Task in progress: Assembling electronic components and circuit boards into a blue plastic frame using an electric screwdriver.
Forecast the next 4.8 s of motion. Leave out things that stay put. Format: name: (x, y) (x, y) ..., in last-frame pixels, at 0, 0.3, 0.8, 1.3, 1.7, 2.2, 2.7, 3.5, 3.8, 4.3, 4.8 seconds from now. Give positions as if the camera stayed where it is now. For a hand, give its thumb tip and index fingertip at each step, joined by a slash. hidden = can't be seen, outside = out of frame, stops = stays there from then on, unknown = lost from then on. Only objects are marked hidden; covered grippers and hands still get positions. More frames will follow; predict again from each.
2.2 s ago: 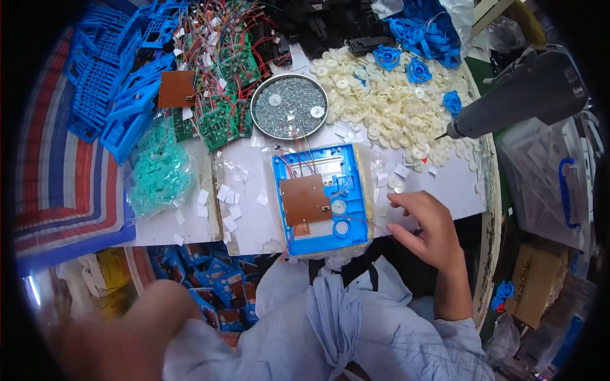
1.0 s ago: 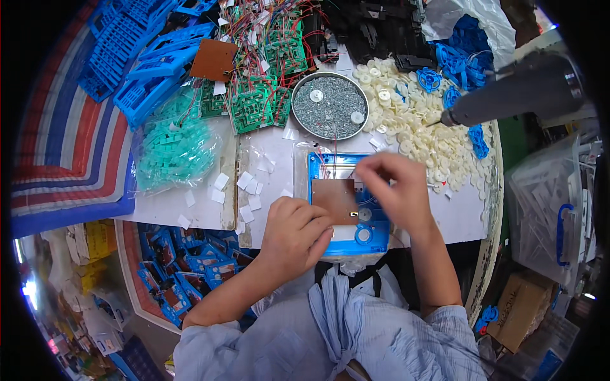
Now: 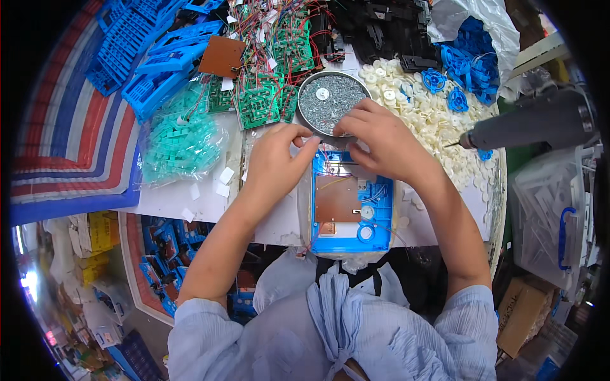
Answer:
bunch of thin coloured wires: (322, 158) (328, 161) (348, 163) (355, 177) (365, 186) (360, 194) (354, 201) (350, 200) (352, 199) (348, 192) (344, 183)
left hand: (311, 143)/(305, 136) (319, 151)/(314, 145) (346, 158)/(345, 152) (347, 172)/(347, 166) (353, 179)/(352, 176) (354, 200)/(357, 198) (353, 184)/(360, 176) (355, 177)/(358, 170) (352, 176)/(355, 171) (357, 182)/(360, 177) (326, 221)/(345, 197)
right hand: (358, 146)/(340, 134) (361, 148)/(349, 137) (369, 164)/(370, 161) (373, 204)/(372, 201) (381, 207)/(382, 203) (377, 208)/(382, 203) (378, 206)/(381, 202) (370, 199)/(368, 190) (374, 211)/(368, 195) (370, 209)/(363, 189) (371, 214)/(367, 192)

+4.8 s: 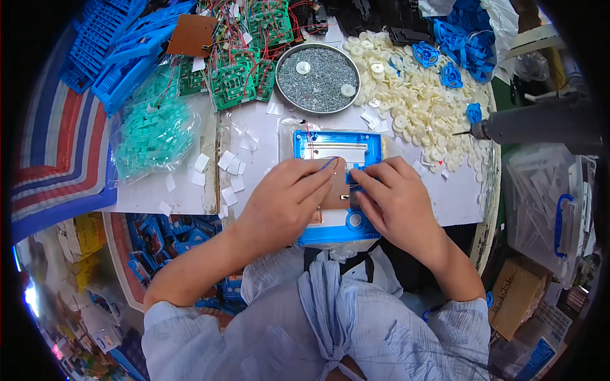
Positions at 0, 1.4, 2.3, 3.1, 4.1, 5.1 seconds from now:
oblong black plastic module: (411, 36) (411, 36) (411, 36) (411, 36) (407, 27) (372, 152)
bunch of thin coloured wires: (330, 164) (329, 144) (331, 159) (332, 162) (342, 157) (321, 168)
left hand: (312, 206)/(331, 178) (320, 150)/(316, 147) (316, 164)/(318, 159) (319, 172)/(321, 163) (330, 158)/(333, 160) (311, 177)/(315, 173)
right hand: (361, 196)/(356, 173) (338, 148)/(335, 135) (416, 154)/(412, 126) (392, 184)/(390, 160) (403, 34)/(395, 17) (386, 175)/(399, 135)

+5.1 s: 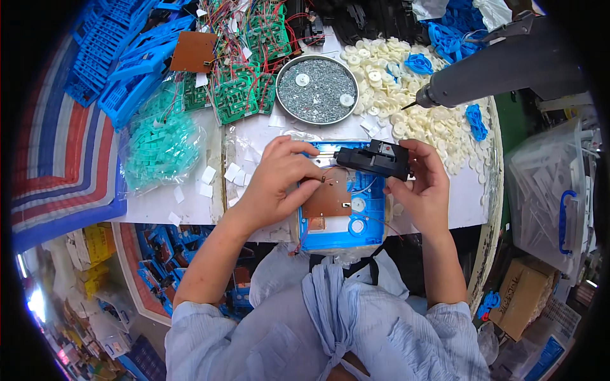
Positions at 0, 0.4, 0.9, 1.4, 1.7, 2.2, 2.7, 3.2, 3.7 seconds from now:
oblong black plastic module: (373, 160) (364, 171) (345, 188) (341, 183) (338, 182) stops
bunch of thin coloured wires: (324, 177) (329, 176) (336, 174) (340, 174) hidden hidden hidden hidden hidden
left hand: (314, 186)/(318, 182) (324, 178)/(324, 172) (324, 180)/(327, 173) (327, 181)/(329, 176) (327, 183)/(320, 179) stops
right hand: (387, 183)/(398, 142) (383, 194)/(391, 155) (369, 209)/(373, 176) (363, 208)/(362, 174) (363, 209)/(361, 176) (363, 208)/(360, 175) (361, 208)/(345, 182) (366, 208)/(344, 182) (363, 208)/(350, 177)

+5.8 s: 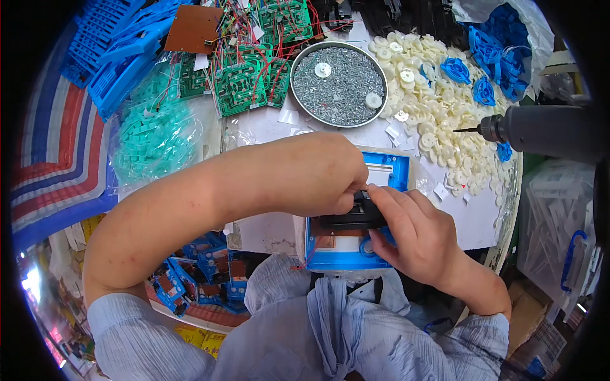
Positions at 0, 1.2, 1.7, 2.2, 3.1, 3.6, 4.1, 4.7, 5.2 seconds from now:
dark grey electric screwdriver: (543, 130) (560, 170) (524, 301) (514, 265) (484, 271) (485, 272) (506, 269) (520, 254) (506, 266)
oblong black plastic module: (354, 215) (371, 214) (368, 207) (360, 211) (348, 217) (351, 217) (355, 215) (370, 209) (362, 210)
left hand: (343, 198)/(334, 193) (369, 192)/(381, 182) (361, 231)/(371, 222) (336, 239)/(338, 208) (337, 230)/(346, 209) (341, 235)/(343, 211) (345, 229)/(346, 202) (357, 220)/(357, 211) (341, 230)/(349, 202)
right hand: (381, 230)/(373, 184) (560, 197)/(544, 94) (473, 357)/(509, 280) (451, 308)/(481, 226) (392, 286)/(411, 219) (396, 285)/(420, 225) (447, 316)/(477, 234) (511, 323)/(537, 236) (434, 304)/(465, 226)

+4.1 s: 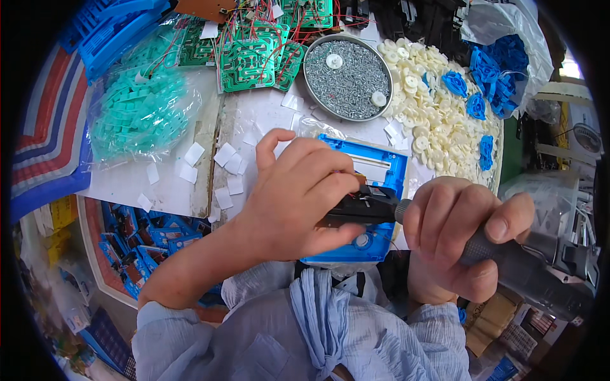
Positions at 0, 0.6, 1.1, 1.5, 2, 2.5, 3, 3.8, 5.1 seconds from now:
dark grey electric screwdriver: (505, 259) (512, 247) (499, 258) (497, 259) (495, 259) (490, 260) (500, 247) (563, 141) (563, 141)
oblong black plastic module: (357, 208) (378, 203) (361, 204) (354, 206) (352, 209) (349, 209) (356, 215) (383, 158) (360, 164)
left hand: (344, 221)/(353, 194) (360, 213)/(365, 203) (335, 223)/(351, 194) (336, 221)/(352, 192) (334, 222)/(349, 195) (337, 226)/(350, 197) (338, 228)/(351, 200) (332, 205)/(345, 163) (315, 203)/(346, 169)
right hand: (477, 293)/(501, 224) (527, 292)/(546, 226) (459, 286)/(486, 219) (457, 279)/(472, 208) (425, 269)/(443, 205) (406, 269)/(428, 202) (450, 284)/(478, 169) (395, 174)/(386, 143) (373, 185)/(378, 158)

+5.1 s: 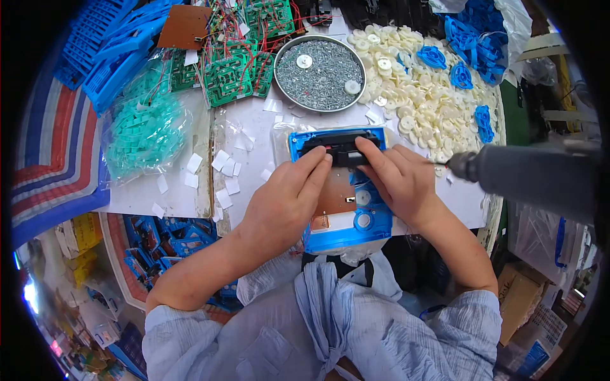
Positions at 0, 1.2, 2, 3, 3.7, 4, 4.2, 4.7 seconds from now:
dark grey electric screwdriver: (532, 177) (518, 107) (518, 201) (523, 111) (542, 139) stops
thin red wire with metal contact: hidden (304, 244) hidden hidden (323, 243) (303, 229) (335, 243) (338, 239)
thin dark red wire: (403, 222) (403, 222) (403, 222) (403, 222) (390, 213) (373, 220) (367, 227) (350, 245)
left hand: (306, 194)/(328, 157) (322, 76)/(316, 74) (364, 181)/(364, 171) (321, 195)/(323, 175) (314, 258)/(323, 255) (290, 240)/(299, 240) (318, 240)/(327, 241) (331, 255)/(329, 243)
right hand: (359, 171)/(358, 142) (480, 99)/(474, 52) (511, 239)/(519, 168) (461, 92)/(467, 49) (399, 225)/(401, 218) (378, 228)/(381, 218) (365, 249)/(370, 230) (356, 254)/(359, 237)

